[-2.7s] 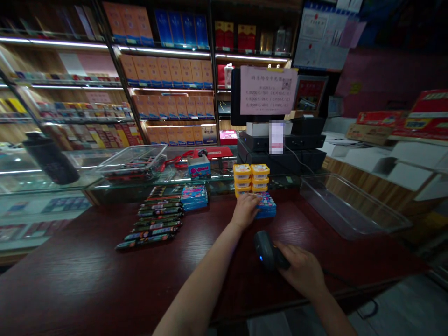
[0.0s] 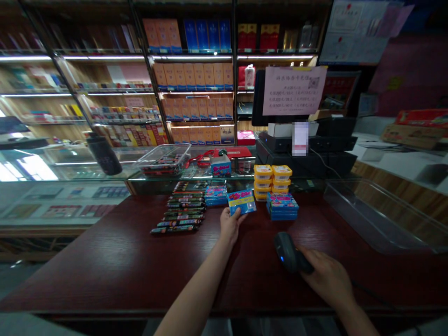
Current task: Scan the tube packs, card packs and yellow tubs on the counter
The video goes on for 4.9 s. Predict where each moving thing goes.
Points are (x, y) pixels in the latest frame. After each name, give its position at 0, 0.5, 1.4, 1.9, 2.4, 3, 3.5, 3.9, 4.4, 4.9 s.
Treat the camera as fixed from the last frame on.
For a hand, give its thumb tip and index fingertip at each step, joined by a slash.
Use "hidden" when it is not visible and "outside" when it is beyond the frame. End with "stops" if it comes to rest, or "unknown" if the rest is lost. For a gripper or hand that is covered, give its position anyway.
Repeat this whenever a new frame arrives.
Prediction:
black handheld barcode scanner: (289, 254) (283, 246) (284, 248) (286, 256) stops
blue and pink card pack: (242, 202) (241, 207) (241, 207) (241, 206) (246, 203) (283, 197) (277, 197) (281, 196) stops
left hand: (240, 207)/(235, 208) (242, 213)/(237, 208) (243, 213)/(237, 208) (244, 214)/(236, 207) (249, 209)/(246, 206) (277, 202)/(282, 201) (268, 205)/(265, 195) (274, 204)/(273, 199) (254, 202)/(255, 198) (226, 204)/(226, 197)
right hand: (305, 263)/(295, 248) (282, 260)/(282, 247) (280, 266)/(281, 255) (303, 265)/(293, 247) stops

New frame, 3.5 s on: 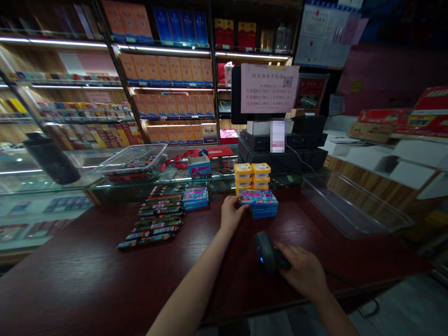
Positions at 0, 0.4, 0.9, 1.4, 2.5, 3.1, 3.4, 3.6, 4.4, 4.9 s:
blue and pink card pack: (195, 193) (195, 193) (195, 193) (196, 196) (225, 209) (225, 209) (225, 209) (225, 208) (225, 205) (249, 192)
left hand: (248, 206)/(245, 196) (254, 205)/(253, 200) (235, 204)/(236, 200) (206, 208)/(207, 200) (226, 217)/(221, 212) (227, 217)/(221, 212) (226, 218)/(221, 212) (226, 218)/(221, 212) (224, 212)/(219, 209) (248, 201)/(254, 194)
right hand: (284, 260)/(275, 245) (284, 260)/(275, 245) (283, 261)/(275, 247) (285, 261)/(276, 247) (280, 262)/(274, 249) (263, 263)/(266, 253) (264, 264)/(267, 254) (268, 266)/(268, 251) (286, 262)/(277, 245) (285, 261)/(275, 246)

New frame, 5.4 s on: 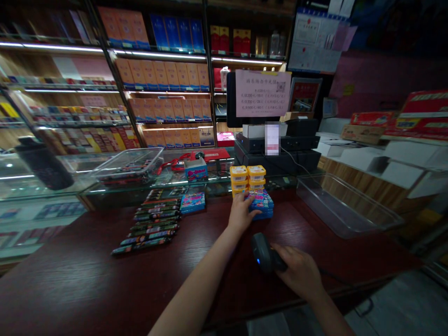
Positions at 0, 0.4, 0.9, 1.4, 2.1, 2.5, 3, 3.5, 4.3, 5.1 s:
black handheld barcode scanner: (265, 254) (265, 254) (265, 254) (266, 256) (266, 256) (265, 255) (257, 248) (258, 247) (262, 254) (262, 252)
blue and pink card pack: (193, 200) (193, 200) (193, 200) (192, 201) (205, 202) (218, 213) (218, 212) (218, 212) (216, 213) (259, 193)
left hand: (258, 212)/(257, 199) (250, 206)/(249, 200) (250, 205)/(250, 200) (211, 211)/(202, 200) (202, 207)/(205, 203) (214, 215)/(215, 214) (214, 218)/(214, 215) (214, 217)/(214, 215) (220, 220)/(214, 214) (253, 198)/(257, 195)
right hand: (279, 262)/(270, 246) (279, 261)/(271, 247) (280, 261)/(272, 247) (280, 262)/(272, 249) (280, 264)/(271, 248) (280, 264)/(270, 249) (252, 265)/(255, 257) (251, 263)/(254, 258) (277, 263)/(269, 246) (276, 260)/(268, 245)

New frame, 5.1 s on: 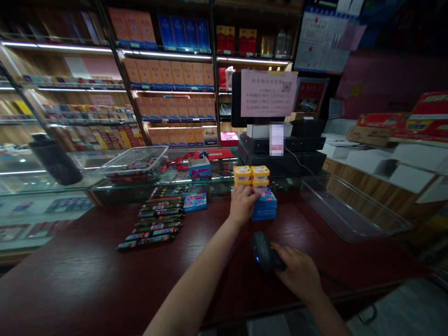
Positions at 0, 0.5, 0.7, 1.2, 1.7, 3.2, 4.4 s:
blue and pink card pack: (195, 200) (195, 200) (195, 200) (195, 200) (193, 201) (220, 208) (219, 209)
left hand: (256, 198)/(261, 195) (251, 202)/(250, 195) (252, 202)/(250, 198) (252, 202)/(253, 197) (214, 211)/(210, 201) (217, 217)/(213, 214) (216, 218)/(211, 216)
right hand: (279, 261)/(271, 245) (280, 261)/(271, 245) (280, 261)/(271, 245) (278, 260)/(272, 245) (279, 261)/(273, 248) (276, 263)/(269, 244) (263, 262)/(259, 246)

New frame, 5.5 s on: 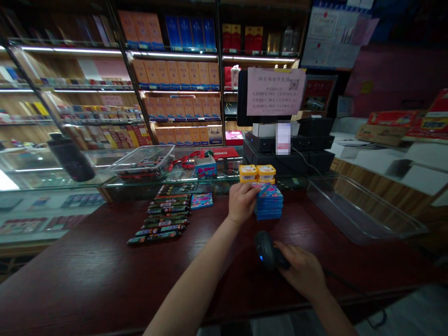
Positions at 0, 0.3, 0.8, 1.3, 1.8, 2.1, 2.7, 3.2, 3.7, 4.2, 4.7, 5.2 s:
black handheld barcode scanner: (268, 251) (268, 251) (268, 251) (269, 251) (270, 253) (270, 254) (270, 253) (270, 250) (261, 241) (259, 241) (265, 247) (266, 244)
blue and pink card pack: (202, 200) (202, 200) (202, 200) (202, 200) (202, 200) (202, 202) (216, 204) (220, 206) (219, 207) (219, 207) (219, 207) (252, 189)
left hand: (256, 197)/(262, 192) (267, 199)/(273, 194) (254, 198)/(253, 194) (259, 197)/(259, 195) (222, 208)/(216, 199) (216, 210)/(213, 206) (222, 205)/(212, 202) (212, 206)/(221, 204) (212, 207)/(219, 204) (213, 207)/(220, 205) (221, 212)/(218, 207) (245, 195)/(252, 188)
right hand: (283, 260)/(274, 244) (283, 260)/(274, 244) (283, 259)/(274, 243) (282, 260)/(274, 244) (284, 262)/(275, 247) (284, 262)/(276, 247) (284, 261)/(275, 246) (281, 260)/(274, 246) (255, 255)/(260, 251) (254, 256)/(258, 251) (280, 256)/(273, 242) (279, 254)/(274, 240)

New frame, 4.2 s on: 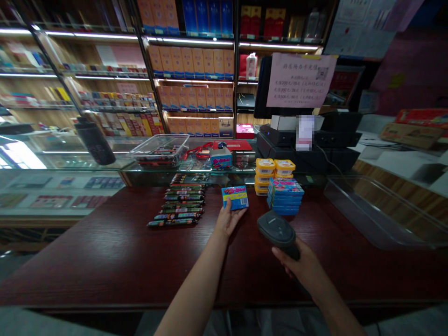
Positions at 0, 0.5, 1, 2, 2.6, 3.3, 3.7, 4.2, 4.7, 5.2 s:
black handheld barcode scanner: (279, 233) (281, 240) (282, 238) (280, 237) (282, 240) (285, 243) (285, 243) (282, 242) (268, 248) (267, 246)
blue and pink card pack: (234, 197) (235, 197) (273, 181) (287, 180) (288, 184) stops
dark printed tube pack: (171, 222) (171, 222) (171, 222) (171, 222) (171, 222) (176, 225) (173, 233) (229, 215) (235, 214) (234, 214)
left hand: (229, 197)/(234, 195) (238, 202)/(233, 197) (265, 187)/(273, 180) (278, 188)/(278, 184) (261, 196)/(263, 194) (166, 227)/(171, 221) (156, 240)/(163, 233) (219, 225)/(225, 218) (227, 225)/(229, 219) (228, 225)/(229, 218)
right hand: (273, 248)/(276, 243) (296, 250)/(289, 236) (295, 248)/(290, 234) (293, 248)/(289, 233) (296, 250)/(290, 236) (294, 255)/(292, 239) (295, 253)/(292, 240) (289, 254)/(287, 240) (265, 267)/(266, 255) (266, 265)/(266, 252)

